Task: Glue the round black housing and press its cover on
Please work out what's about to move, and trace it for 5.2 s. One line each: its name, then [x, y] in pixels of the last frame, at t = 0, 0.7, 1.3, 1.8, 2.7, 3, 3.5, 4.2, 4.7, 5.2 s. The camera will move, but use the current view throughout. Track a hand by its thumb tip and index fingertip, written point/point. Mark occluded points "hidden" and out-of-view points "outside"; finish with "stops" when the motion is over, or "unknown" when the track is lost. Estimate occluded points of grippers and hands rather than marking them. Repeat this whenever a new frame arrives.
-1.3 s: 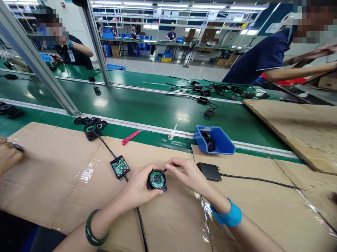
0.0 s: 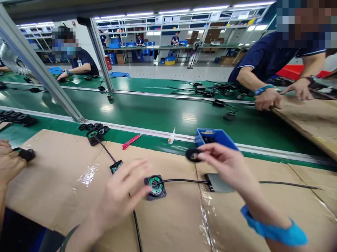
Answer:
round black housing with cable and driver box: [155, 187] [157, 185] [159, 183] [160, 183] [161, 182] [161, 182] [164, 183] [167, 187] [165, 187] [164, 185]
round black cover: [193, 155] [153, 182] [156, 183] [157, 184] [159, 183] [159, 184] [160, 185] [167, 183] [164, 184] [164, 182]
left hand: [148, 182]/[152, 167] [150, 187]/[158, 180] [157, 189]/[163, 185] [159, 190]/[163, 186] [159, 189]/[163, 188] [157, 188]/[162, 188] [164, 193]/[164, 190] [167, 177]/[169, 167] [169, 179]/[169, 167] [170, 176]/[170, 165]
right hand: [199, 152]/[199, 151] [171, 179]/[168, 181] [171, 181]/[169, 184] [172, 182]/[169, 185] [181, 194]/[168, 190] [181, 192]/[171, 190] [184, 183]/[175, 186] [176, 184]/[165, 170] [170, 186]/[163, 169] [168, 182]/[162, 166]

